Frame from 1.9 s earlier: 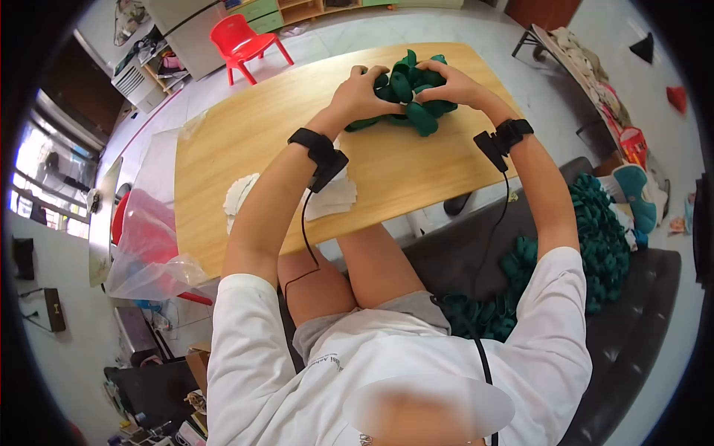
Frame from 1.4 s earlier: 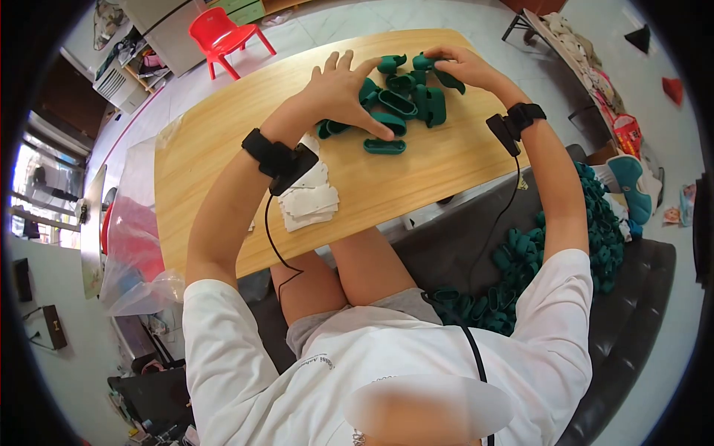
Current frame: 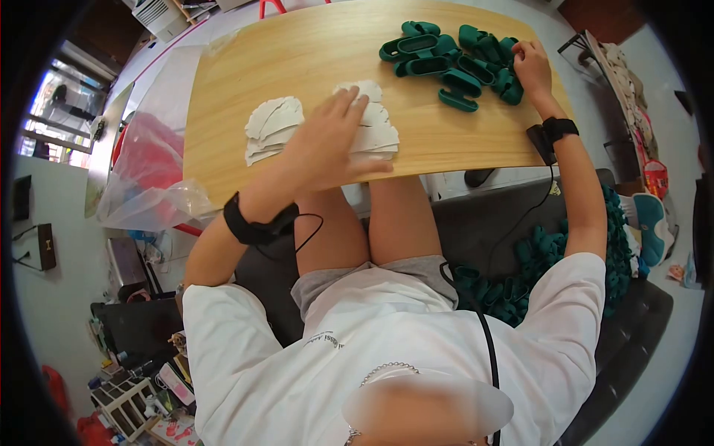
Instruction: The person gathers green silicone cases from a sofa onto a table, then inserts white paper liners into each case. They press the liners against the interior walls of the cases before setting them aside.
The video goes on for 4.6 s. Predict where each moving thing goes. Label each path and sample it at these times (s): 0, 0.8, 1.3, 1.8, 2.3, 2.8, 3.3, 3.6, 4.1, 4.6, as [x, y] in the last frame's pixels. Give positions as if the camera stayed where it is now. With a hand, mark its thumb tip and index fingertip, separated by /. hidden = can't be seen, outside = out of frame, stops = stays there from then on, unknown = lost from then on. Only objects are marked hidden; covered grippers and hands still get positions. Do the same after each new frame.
large stack of white paper liners: [371, 126] [357, 164] [348, 143] [352, 147] [337, 146] [339, 139] stops
small stack of white paper liners: [272, 127] [272, 127] [272, 127] [272, 127] [280, 129] [278, 147] [273, 153] stops
single white paper liner: [359, 89] [348, 94] [413, 153] [349, 128] hidden hidden hidden hidden hidden hidden
left hand: [382, 158]/[360, 96] [350, 179]/[359, 148] [348, 170]/[353, 132] [369, 171]/[333, 120] [285, 138]/[274, 114] [280, 151]/[271, 127] [358, 183]/[353, 168] [398, 192]/[401, 185] [465, 319]/[506, 293] [447, 322]/[490, 304]
right hand: [518, 50]/[513, 48] [373, 116]/[358, 89] [431, 179]/[426, 150] [366, 144]/[360, 122] [343, 156]/[334, 116] [344, 164]/[334, 134] [364, 139]/[354, 130] [424, 143]/[429, 122] [452, 356]/[495, 352] [442, 356]/[466, 342]

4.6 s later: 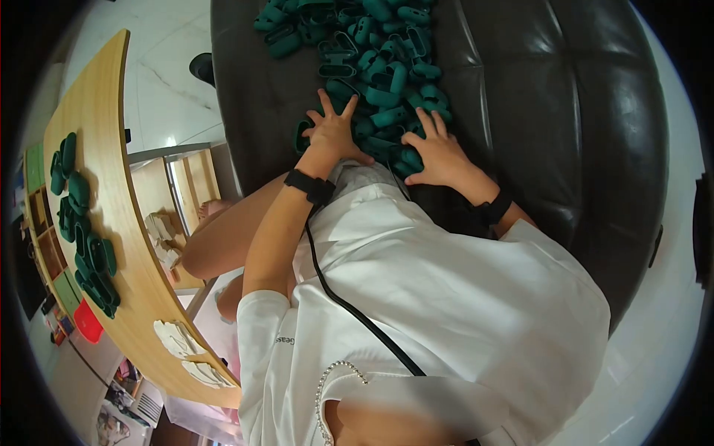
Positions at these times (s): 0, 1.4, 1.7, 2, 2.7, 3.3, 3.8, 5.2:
bunch of green silicone cases: [382, 128] [374, 133] [381, 131] [384, 109] [390, 83] [370, 109] [376, 117] hidden
left hand: [367, 166]/[354, 95] [347, 159]/[314, 98] [350, 154]/[331, 95] [355, 127]/[335, 72] [385, 110]/[365, 79] [313, 132]/[296, 63] [340, 144]/[339, 79] unknown
right hand: [414, 179]/[402, 140] [403, 178]/[432, 116] [398, 172]/[429, 118] [399, 155]/[424, 92] [385, 102]/[376, 53] [403, 170]/[420, 96] [388, 143]/[414, 92] unknown

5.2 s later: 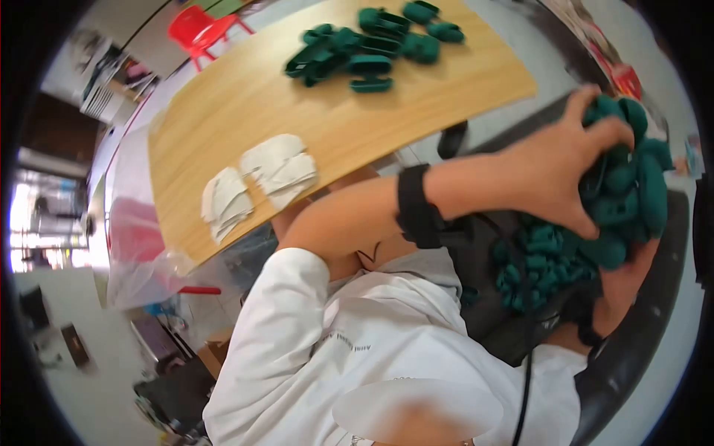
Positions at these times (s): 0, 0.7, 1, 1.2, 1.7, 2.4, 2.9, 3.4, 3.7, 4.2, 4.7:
bunch of green silicone cases: [371, 47] [371, 47] [371, 47] [371, 47] [362, 51] [394, 49] [370, 56] [384, 40] [389, 25] [377, 13] [409, 12]
bunch of green silicone cases: [623, 178] [224, 82] [231, 94] [232, 99] [239, 102] [242, 106] [241, 104] [267, 86] [265, 80] [263, 67] [315, 47]
left hand: [590, 226]/[629, 148] [208, 108]/[188, 77] [198, 113]/[184, 94] [193, 123]/[175, 100] [211, 121]/[199, 93] [151, 111]/[155, 114] [184, 103]/[167, 95] [265, 115]/[295, 60] [263, 124]/[288, 75] [295, 93]/[302, 48] [320, 62]/[324, 20]
right hand: [597, 237]/[644, 200] [235, 82]/[217, 42] [264, 85]/[239, 61] [272, 83]/[242, 55] [344, 110]/[309, 72] [407, 16]/outside [359, 63]/[347, 14] [373, 65]/[359, 25] [382, 45]/[374, 9] [366, 27]/outside [570, 203]/[600, 173]

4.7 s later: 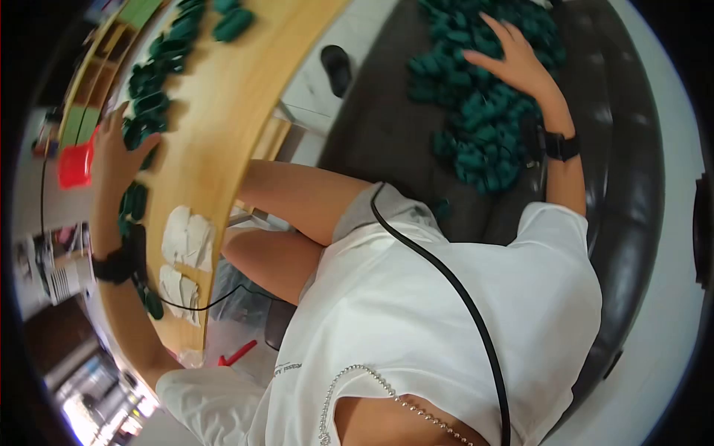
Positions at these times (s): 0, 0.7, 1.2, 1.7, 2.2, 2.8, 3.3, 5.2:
bunch of green silicone cases: [143, 123] [137, 139] stops
bunch of green silicone cases: hidden hidden hidden [469, 145] [477, 138] [488, 131] [480, 147] hidden
left hand: [150, 135]/[127, 103] [442, 191]/[431, 176] [445, 207]/[434, 194] [456, 157]/[464, 112] [458, 155]/[477, 103] [465, 136]/[481, 96] [472, 150]/[481, 113] unknown
right hand: [471, 62]/[484, 13] [483, 190]/[494, 175] [469, 276]/[466, 273] [472, 162]/[504, 133] [460, 167]/[499, 141] [493, 140]/[523, 117] [493, 142]/[489, 130] unknown

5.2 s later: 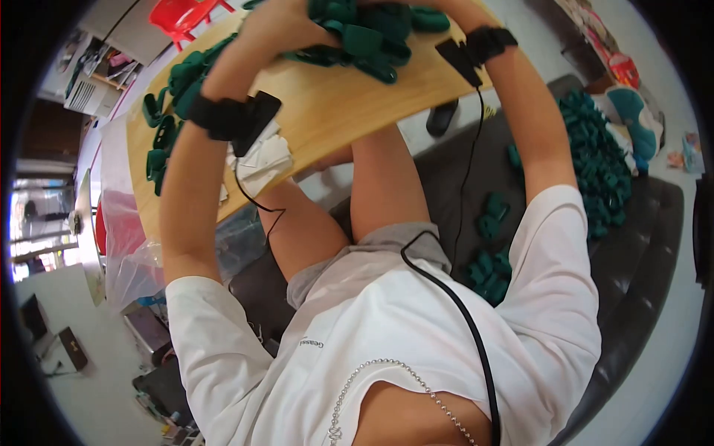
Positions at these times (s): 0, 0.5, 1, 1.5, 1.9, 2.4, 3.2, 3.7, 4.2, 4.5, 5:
bunch of green silicone cases: hidden [337, 50] [358, 44] stops
single green silicone case: hidden [416, 122] hidden hidden hidden hidden hidden [479, 161] [473, 18] stops

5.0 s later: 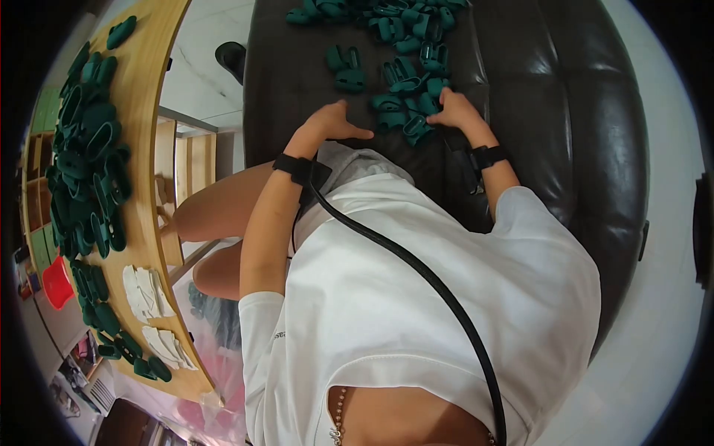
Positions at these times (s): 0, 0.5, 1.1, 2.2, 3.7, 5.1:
bunch of green silicone cases: [407, 103] [409, 98] [399, 80] [393, 1] [398, 54] outside
left hand: [368, 132]/[347, 109] [378, 119]/[384, 113] [370, 109]/[353, 47] [384, 33]/outside [399, 115]/[402, 45] [314, 55]/outside
right hand: [429, 123]/[438, 96] [463, 223]/[462, 217] [401, 120]/[435, 71] [402, 23]/outside [428, 93]/[417, 47] [342, 31]/outside

